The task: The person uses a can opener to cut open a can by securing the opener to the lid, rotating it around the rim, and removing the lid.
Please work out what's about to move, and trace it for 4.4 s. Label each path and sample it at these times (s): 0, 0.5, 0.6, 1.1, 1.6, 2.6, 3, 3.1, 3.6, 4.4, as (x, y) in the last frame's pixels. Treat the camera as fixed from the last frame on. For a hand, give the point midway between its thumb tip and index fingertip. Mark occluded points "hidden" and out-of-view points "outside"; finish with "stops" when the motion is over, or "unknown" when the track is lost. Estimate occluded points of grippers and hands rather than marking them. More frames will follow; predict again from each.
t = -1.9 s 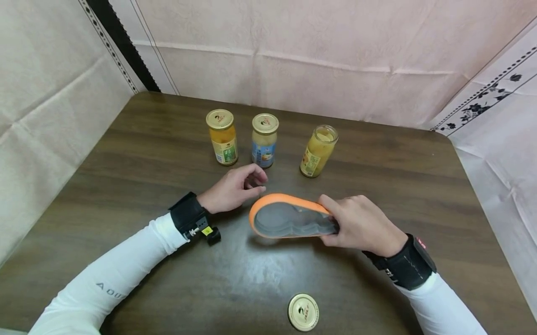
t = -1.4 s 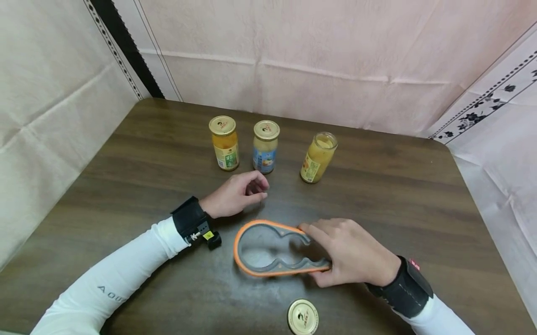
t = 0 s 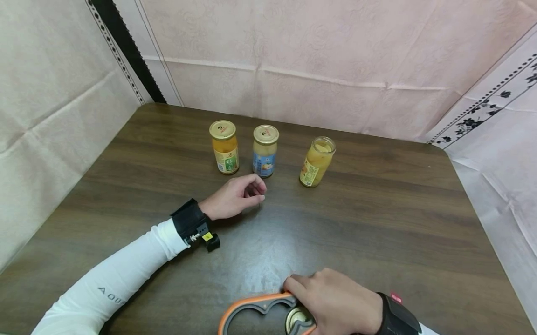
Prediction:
orange and gray jar opener: (268, 320) (271, 313) (273, 307) (277, 273) (274, 250) (288, 208) (291, 206) (291, 207) (291, 207) (296, 193)
gold jar lid with white underside: (300, 322) (296, 305) (296, 298) (298, 265) (295, 245) (306, 223) (296, 239) stops
left hand: (262, 195) (262, 195) (262, 195) (261, 193) (258, 191) (257, 192) (257, 191) (257, 191) (255, 187) (257, 161)
right hand: (286, 319) (292, 306) (295, 300) (301, 270) (299, 250) (305, 220) (308, 219) (309, 220) (308, 218) (316, 205)

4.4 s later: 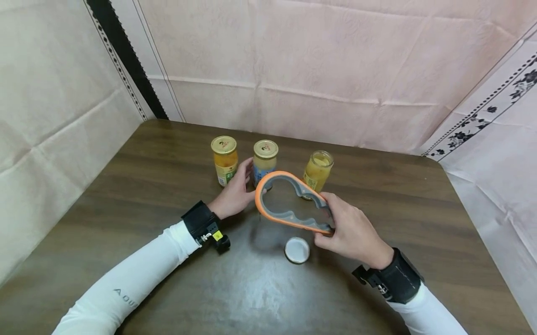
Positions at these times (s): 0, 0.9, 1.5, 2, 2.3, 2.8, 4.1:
orange and gray jar opener: (295, 204) (295, 205) (293, 215) (290, 212) (289, 215) (288, 217) (286, 223)
glass jar with blue label: (264, 167) (264, 167) (265, 171) (265, 173) (264, 176) (264, 180) (261, 196)
gold jar lid with white underside: (266, 149) (265, 150) (266, 151) (265, 152) (265, 155) (265, 159) (263, 178)
left hand: (257, 173) (266, 161) (271, 163) (271, 165) (271, 168) (271, 173) (268, 193)
right hand: (315, 216) (319, 218) (315, 202) (316, 205) (313, 206) (311, 208) (308, 209)

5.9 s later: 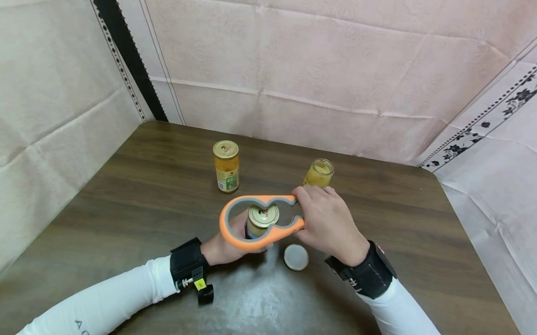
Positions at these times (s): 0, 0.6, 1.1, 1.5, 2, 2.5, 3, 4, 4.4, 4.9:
orange and gray jar opener: (270, 220) (265, 217) (261, 216) stops
left hand: (280, 220) (274, 224) (273, 225) (273, 225) (274, 228) stops
right hand: (294, 210) (288, 208) (283, 207) (281, 208) (285, 212) (289, 219) (286, 223) (288, 225) (290, 223) (290, 221)

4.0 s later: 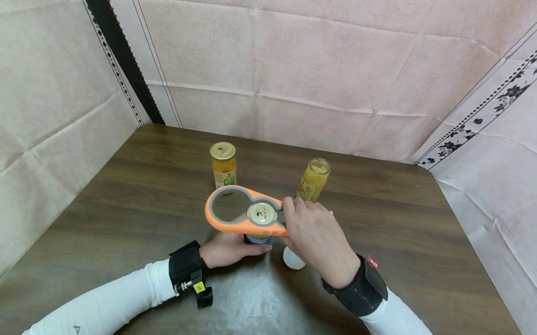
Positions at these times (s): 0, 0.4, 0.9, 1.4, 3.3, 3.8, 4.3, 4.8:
orange and gray jar opener: (259, 214) (259, 214) (259, 214) (259, 213) (257, 227) stops
left hand: (271, 229) (271, 229) (272, 229) (272, 230) (267, 219) (264, 215) (273, 232) (273, 233)
right hand: (286, 225) (288, 222) (288, 220) (286, 216) (281, 201) (279, 199) (279, 193) (273, 195)

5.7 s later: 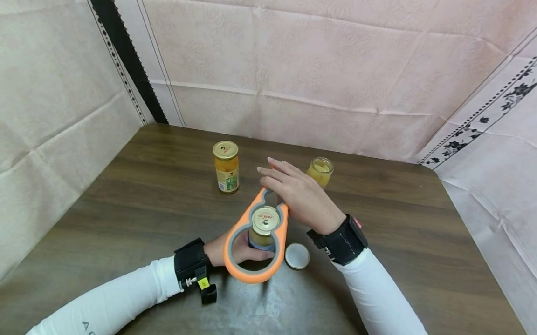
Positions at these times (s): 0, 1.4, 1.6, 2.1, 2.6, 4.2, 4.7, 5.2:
orange and gray jar opener: (262, 230) (255, 225) (254, 223) (251, 220) (258, 213) (267, 223) (271, 232) (273, 238)
glass jar with blue label: (262, 237) (259, 234) (261, 234) (264, 236) (264, 236) hidden hidden (266, 202)
gold jar lid with white underside: (266, 220) (262, 216) (260, 215) (258, 213) (264, 206) (274, 216) (278, 227) (278, 233)
left hand: (279, 229) (264, 213) (264, 212) (273, 231) (274, 223) unknown
right hand: (271, 189) (274, 194) (277, 192) (282, 189) (290, 185) (300, 197) (302, 207) (303, 213)

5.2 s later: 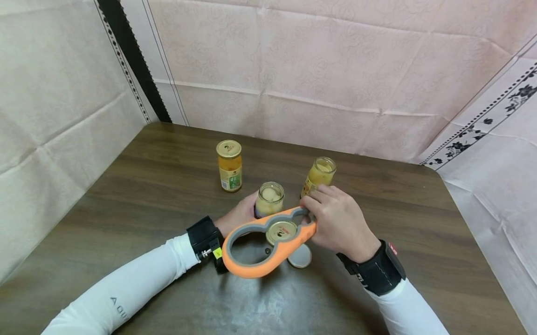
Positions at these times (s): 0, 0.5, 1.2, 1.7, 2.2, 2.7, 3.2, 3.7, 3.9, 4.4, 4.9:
glass jar with blue label: (268, 201) (268, 198) (268, 195) (267, 189) (268, 185) (268, 185) (268, 185) (268, 184) (268, 184) (271, 180) (270, 180)
gold jar lid with white underside: (281, 232) (280, 237) (282, 240) (284, 242) (281, 241) (279, 242) (275, 242) (280, 244) (280, 246) (275, 246) (275, 243)
left hand: (277, 208) (276, 202) (274, 197) (274, 191) (275, 185) (275, 185) (274, 185) (272, 186) (272, 186) (271, 183) (264, 184)
right hand: (306, 213) (301, 221) (306, 235) (307, 239) (304, 241) (301, 246) (294, 247) (300, 248) (300, 249) (295, 249) (291, 245)

